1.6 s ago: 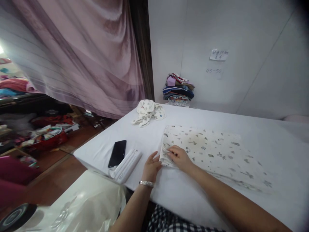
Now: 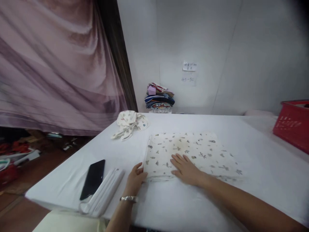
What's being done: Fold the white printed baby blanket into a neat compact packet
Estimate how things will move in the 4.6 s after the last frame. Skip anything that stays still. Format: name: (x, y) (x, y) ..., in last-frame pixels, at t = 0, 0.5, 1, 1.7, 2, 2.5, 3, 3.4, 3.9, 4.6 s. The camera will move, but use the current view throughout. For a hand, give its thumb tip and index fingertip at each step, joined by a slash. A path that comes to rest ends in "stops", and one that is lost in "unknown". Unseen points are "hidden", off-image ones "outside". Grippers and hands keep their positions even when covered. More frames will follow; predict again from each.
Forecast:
white printed baby blanket: (188, 155) (191, 154) (194, 154) (201, 147) (203, 148) (208, 147) (209, 149) (210, 150) (211, 147) (210, 152)
left hand: (147, 173)/(143, 164) (149, 165)/(144, 155) (175, 162)/(173, 145) (225, 163)/(229, 148) (233, 168)/(240, 159) (235, 175)/(242, 160) (203, 167)/(204, 156) (197, 170)/(204, 160) (213, 168)/(210, 154) (198, 168)/(195, 156)
right hand: (173, 170)/(170, 160) (173, 161)/(171, 154) unknown

